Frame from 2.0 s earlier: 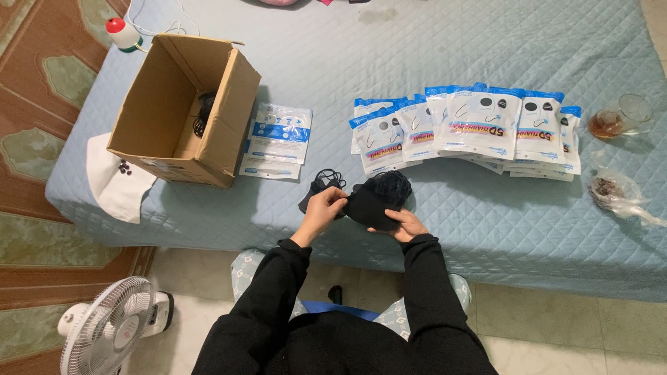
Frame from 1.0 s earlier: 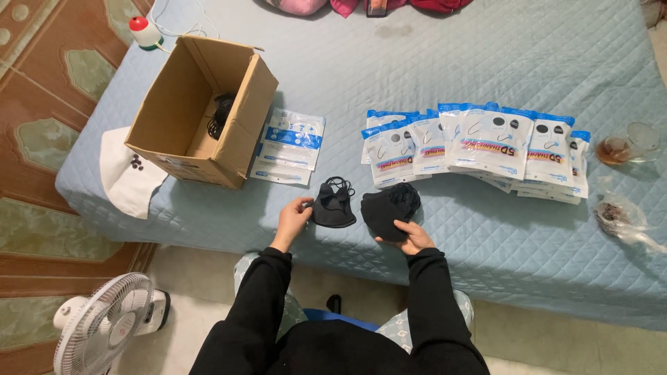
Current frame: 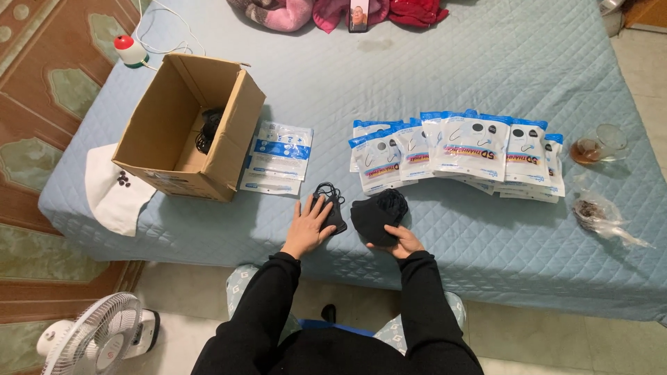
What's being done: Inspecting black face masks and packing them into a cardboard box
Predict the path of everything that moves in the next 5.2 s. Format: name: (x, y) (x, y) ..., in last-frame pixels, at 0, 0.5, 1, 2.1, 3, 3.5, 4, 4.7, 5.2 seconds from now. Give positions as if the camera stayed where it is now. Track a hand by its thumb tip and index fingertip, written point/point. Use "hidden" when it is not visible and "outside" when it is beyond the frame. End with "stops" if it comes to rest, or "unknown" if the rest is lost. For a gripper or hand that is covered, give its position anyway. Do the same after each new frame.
stack of black face masks: (378, 217) (377, 217) (377, 216) (380, 214) (380, 215) (379, 215) (388, 209) stops
black face mask: hidden hidden hidden hidden (371, 219) (362, 219) (338, 220) (342, 215) (344, 215)
left hand: (337, 226)/(333, 203) (338, 236)/(331, 201) (331, 236)/(312, 198) (343, 234)/(334, 203) (358, 223)/(355, 203) (347, 217)/(350, 208) (318, 222)/(319, 214) (331, 222)/(327, 212) (341, 222)/(338, 221)

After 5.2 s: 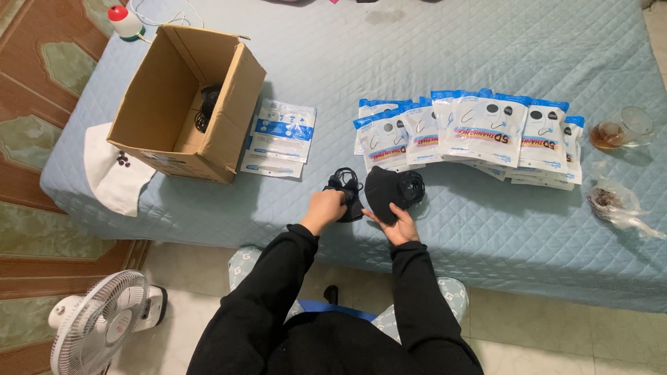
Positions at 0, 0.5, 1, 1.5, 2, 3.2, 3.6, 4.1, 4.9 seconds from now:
stack of black face masks: (393, 193) (389, 195) (387, 196) (387, 196) (398, 208) (411, 210) (401, 227) (503, 260) (366, 243)
left hand: (343, 207)/(340, 206) (335, 169)/(344, 158) (350, 219)/(358, 202) (354, 200)/(351, 181) (304, 246)/(310, 240) (262, 295)/(267, 288) (260, 295)/(266, 289) (267, 294)/(271, 289) (269, 292)/(272, 284)
right hand: (388, 202)/(385, 190) (383, 204)/(381, 190) (382, 206)/(380, 192) (381, 206)/(380, 190) (399, 209)/(394, 204) (409, 211)/(412, 213) (402, 235)/(396, 229) (497, 266)/(491, 251) (369, 249)/(369, 249)

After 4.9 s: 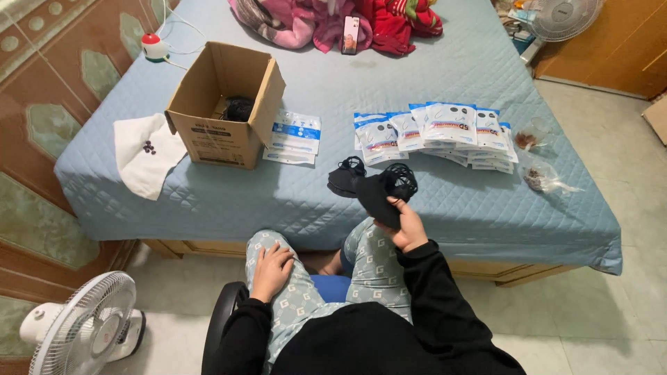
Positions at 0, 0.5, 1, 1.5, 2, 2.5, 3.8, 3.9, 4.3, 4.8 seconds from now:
stack of black face masks: (385, 194) (355, 213) (376, 227) (388, 227) (405, 215) (407, 181) (381, 177) (379, 178) (384, 175) (398, 180)
black face mask: hidden hidden hidden hidden hidden hidden (373, 178) (373, 178) (369, 172) (348, 181)
left hand: (294, 259)/(294, 255) (320, 252)/(322, 248) (340, 237)/(332, 246) (337, 242)/(332, 247) (334, 256)/(332, 259) (332, 262)/(326, 268) (370, 183)/(361, 170) (366, 183)/(360, 174) (358, 169)/(354, 167) (333, 177)/(330, 174)
right hand: (388, 197)/(386, 200) (362, 217)/(358, 220) (385, 230)/(379, 233) (398, 231)/(392, 233) (419, 213)/(409, 219) (417, 175)/(405, 181) (388, 169)/(378, 178) (386, 170)/(375, 179) (388, 172)/(379, 178) (402, 175)/(394, 181)

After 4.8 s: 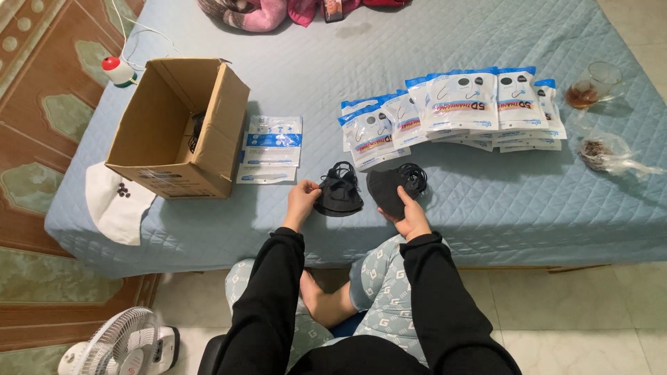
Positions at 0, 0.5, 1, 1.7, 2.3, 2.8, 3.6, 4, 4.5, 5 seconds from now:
stack of black face masks: (394, 189) (385, 186) (385, 186) (382, 186) (381, 187) (380, 188) (382, 190) (395, 183) (392, 183) (379, 182)
black face mask: hidden hidden hidden hidden hidden (372, 190) (356, 179) (342, 190) (343, 190) (345, 185)
left hand: (320, 191)/(317, 188) (345, 214)/(325, 167) (345, 212)/(322, 173) (343, 190)/(352, 181) (339, 178)/(341, 163) (353, 186)/(350, 172) (340, 174)/(339, 169) (323, 191)/(323, 183) (327, 194)/(321, 181) (354, 199)/(349, 189)
right hand: (397, 183)/(391, 189) (389, 185)/(382, 187) (391, 184)/(384, 186) (389, 181)/(377, 183) (387, 183)/(377, 185) (384, 184)/(374, 185) (385, 185)/(373, 185) (400, 179)/(394, 183) (396, 181)/(389, 182) (387, 180)/(374, 182)

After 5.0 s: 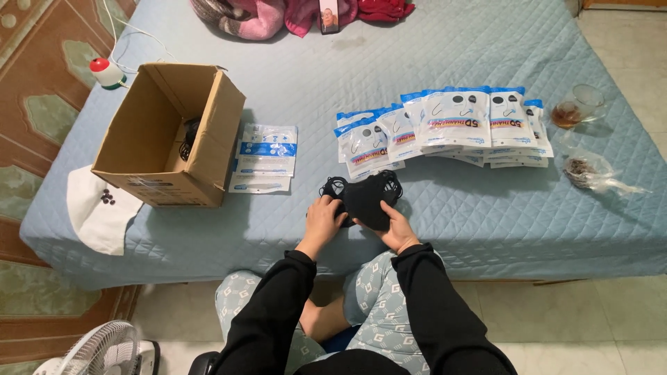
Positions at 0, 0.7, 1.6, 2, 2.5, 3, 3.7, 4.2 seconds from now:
left hand: (345, 215)/(340, 205) (334, 178)/(328, 166) (335, 205)/(334, 189) (333, 207)/(334, 192) (334, 208)/(334, 197) (350, 214)/(343, 195) (350, 217)/(345, 200) (350, 217)/(345, 200)

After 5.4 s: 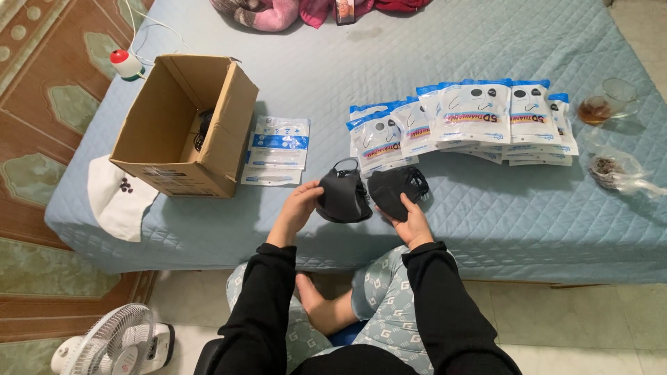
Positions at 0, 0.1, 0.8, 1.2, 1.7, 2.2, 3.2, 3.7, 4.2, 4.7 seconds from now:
stack of black face masks: (396, 191) (395, 190) (387, 191) (387, 192) (396, 188) (384, 191) (391, 189) (364, 179) (363, 170) (382, 169)
black face mask: (341, 194) (342, 219) (348, 175) (339, 179) (345, 197) stops
left hand: (324, 190)/(328, 188) (332, 210)/(332, 211) (332, 177)/(334, 177) (323, 185)/(322, 179) (330, 199)/(330, 187) (345, 221)/(329, 182) (348, 220)/(339, 194) (349, 220)/(340, 195) stops
right hand: (399, 189)/(393, 188) (400, 189)/(395, 187) (390, 192)/(381, 186) (391, 193)/(381, 188) (402, 188)/(392, 185) (391, 192)/(381, 187) (398, 191)/(391, 185) (371, 179)/(359, 177) (368, 173)/(363, 169) (388, 169)/(376, 168)

